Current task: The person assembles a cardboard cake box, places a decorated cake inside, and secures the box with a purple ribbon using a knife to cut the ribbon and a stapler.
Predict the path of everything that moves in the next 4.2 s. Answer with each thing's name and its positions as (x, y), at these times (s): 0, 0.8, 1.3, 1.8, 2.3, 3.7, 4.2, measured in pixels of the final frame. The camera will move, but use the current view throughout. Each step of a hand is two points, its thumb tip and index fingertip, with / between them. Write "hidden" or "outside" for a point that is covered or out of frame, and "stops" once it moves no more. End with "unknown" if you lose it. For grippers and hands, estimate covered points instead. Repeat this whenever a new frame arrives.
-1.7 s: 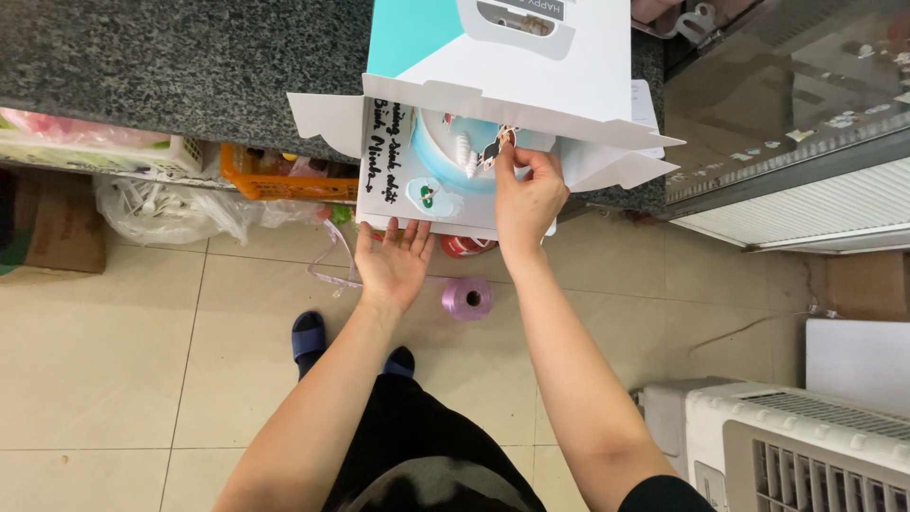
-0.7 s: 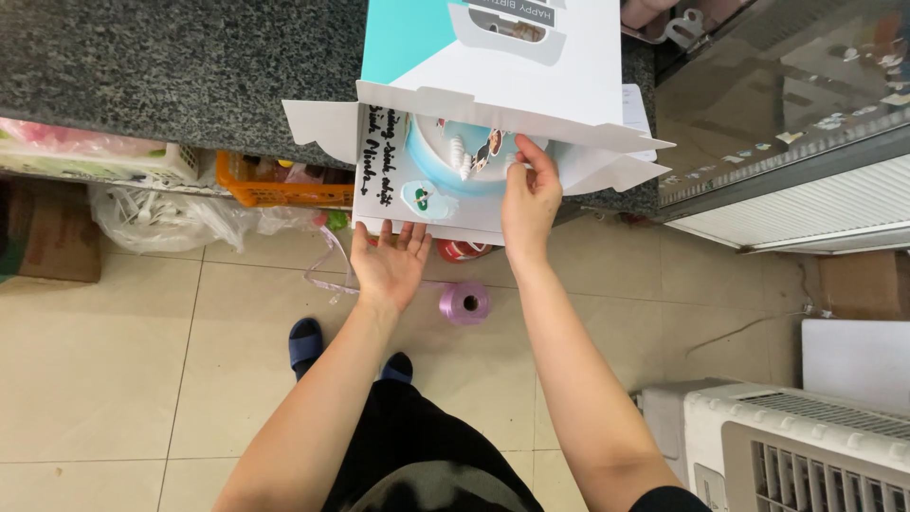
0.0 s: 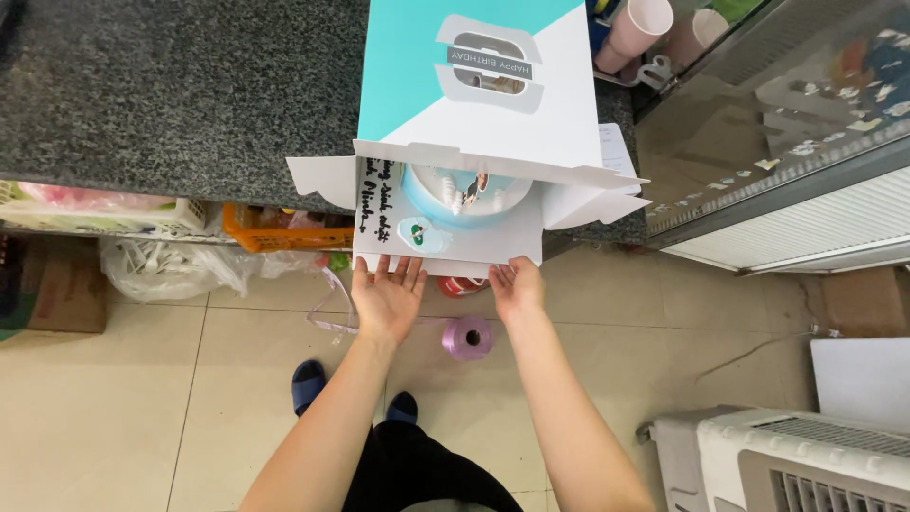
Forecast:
white and teal cake box: (478, 121) (478, 121) (478, 121) (478, 121) (478, 121) (451, 209) (432, 226)
blue decorated cake on board: (458, 202) (455, 190) (454, 177) (456, 181) (442, 180) stops
left hand: (358, 255)/(390, 244) (361, 244)/(389, 236) (369, 219)/(395, 214) (372, 218)/(397, 213) (374, 220)/(385, 215) (337, 246)/(332, 251) (284, 292)/(289, 202)
right hand: (514, 259)/(512, 255) (511, 247)/(508, 243) (507, 225)/(506, 224) (518, 226)/(515, 226) (517, 233)/(514, 228) (563, 269)/(581, 268) (577, 313)/(579, 252)

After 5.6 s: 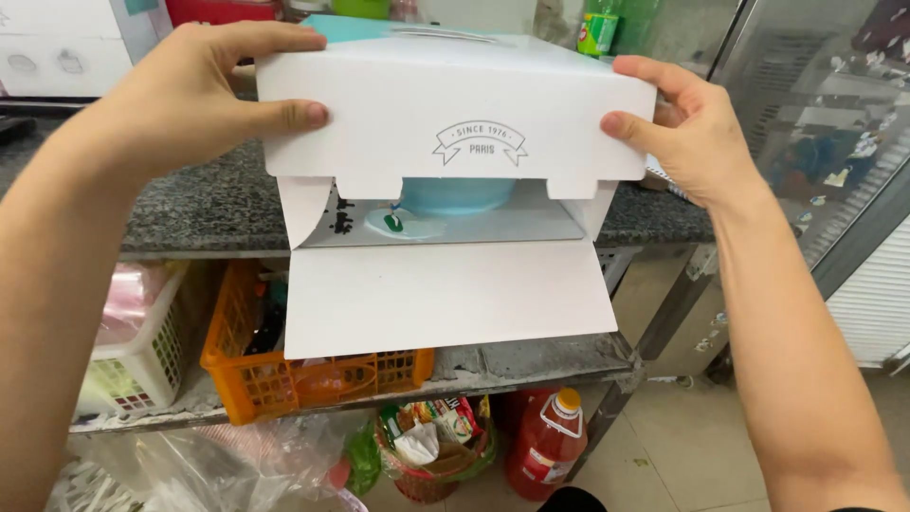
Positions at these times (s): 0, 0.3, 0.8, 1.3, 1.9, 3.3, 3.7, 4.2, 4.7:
white and teal cake box: (455, 164) (455, 156) (456, 154) (451, 153) (432, 184) (441, 130) (453, 128) (454, 124) (453, 118)
left hand: (323, 121)/(318, 45) (329, 108)/(317, 41) (433, 83)/(416, 40) (417, 84)/(403, 35) (299, 292)/(253, 174) (271, 173)/(281, 172) (262, 176)/(282, 166) stops
right hand: (609, 119)/(619, 68) (599, 110)/(617, 66) (485, 63)/(494, 47) (487, 85)/(497, 56) (554, 268)/(584, 185) (326, 194)/(292, 73) (339, 204)/(286, 81) (328, 181)/(272, 102) (311, 173)/(270, 126)

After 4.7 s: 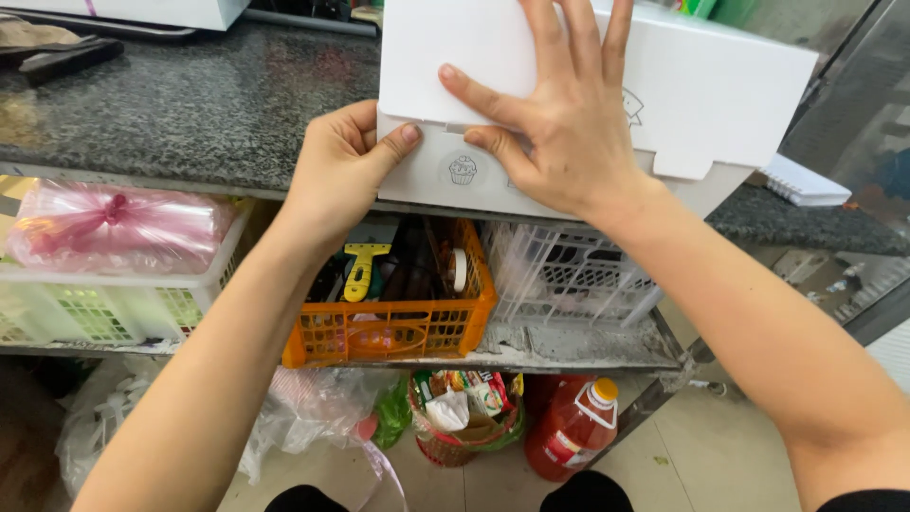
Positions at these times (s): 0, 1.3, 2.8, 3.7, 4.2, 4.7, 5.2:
white and teal cake box: (583, 102) (625, 148) (586, 135) (621, 130) (577, 109) (444, 62) (444, 62)
black stapler: (71, 60) (71, 60) (71, 60) (71, 60) (71, 60) outside outside
left hand: (418, 127)/(429, 123) (626, 193)/(648, 142) (613, 256)/(735, 168) (529, 225)/(587, 92) (505, 182)/(564, 87) (68, 10)/outside outside
right hand: (472, 134)/(449, 81) (558, 256)/(602, 212) (723, 199)/(722, 178) (620, 124)/(680, 38) (558, 184)/(597, 75) (423, 268)/(416, 212) (105, 199)/(115, 87)

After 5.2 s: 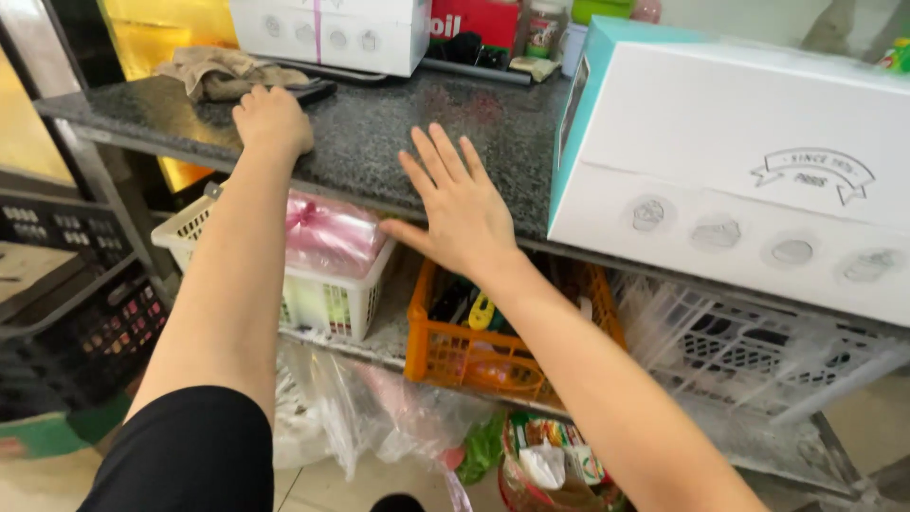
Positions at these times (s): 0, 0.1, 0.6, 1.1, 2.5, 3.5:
white and teal cake box: (746, 171) (746, 171) (746, 171) (746, 171) (815, 253) (830, 273)
black stapler: (306, 94) (304, 93) (302, 98) (416, 367) outside outside
left hand: (305, 120)/(276, 100) (299, 116)/(270, 100) (296, 97)/(281, 109) (429, 435)/(416, 444) (875, 354)/outside (882, 353)/outside
right hand: (385, 227)/(412, 148) (378, 236)/(406, 151) (387, 223)/(416, 163) (435, 305)/(385, 322) outside outside

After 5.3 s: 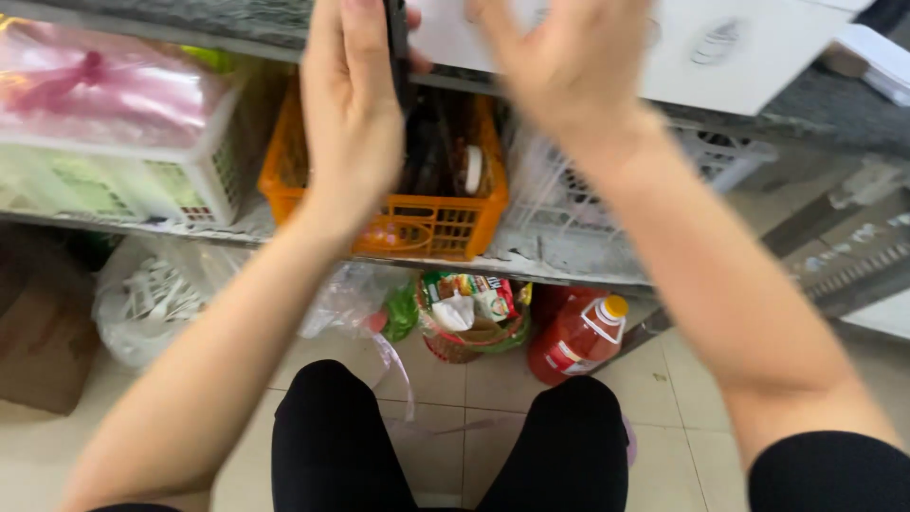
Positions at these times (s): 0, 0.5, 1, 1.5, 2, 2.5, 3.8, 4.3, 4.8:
black stapler: (397, 50) (336, 6) outside outside outside outside (454, 126) outside hidden

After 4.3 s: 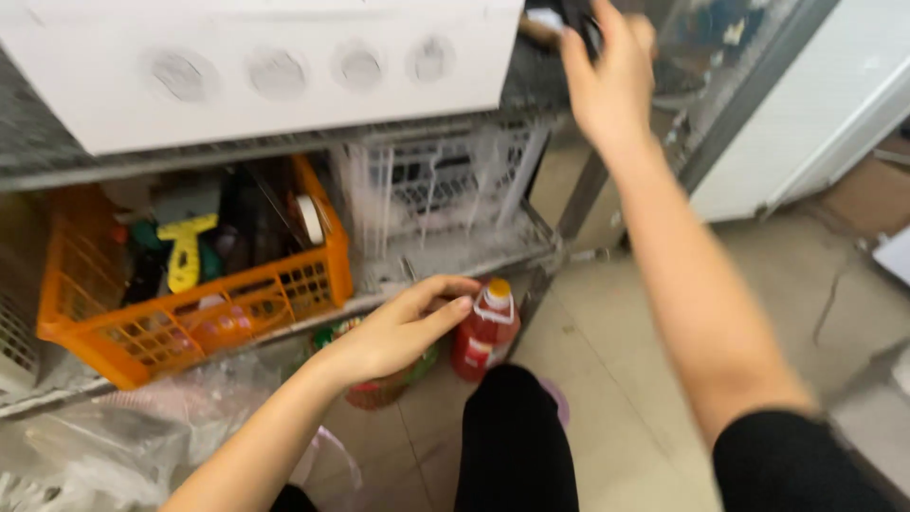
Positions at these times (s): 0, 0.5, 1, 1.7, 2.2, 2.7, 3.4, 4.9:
white and teal cake box: (277, 57) (277, 57) (277, 57) (277, 57) (277, 57) (277, 57) (277, 57) outside
black stapler: (580, 21) hidden hidden hidden outside stops
purple ribbon strand: (338, 458) (338, 458) (374, 481) (483, 382) (538, 90) hidden (39, 60) (22, 9)
left hand: (466, 301)/(477, 283) (432, 421)/(424, 430) (414, 507)/(402, 473) (485, 393)/(484, 400) (473, 169)/(480, 205) unknown
right hand: (567, 36)/(594, 5) (526, 249)/(527, 244) (544, 347)/(543, 341) (484, 392)/(476, 370) (590, 106)/(564, 116) unknown

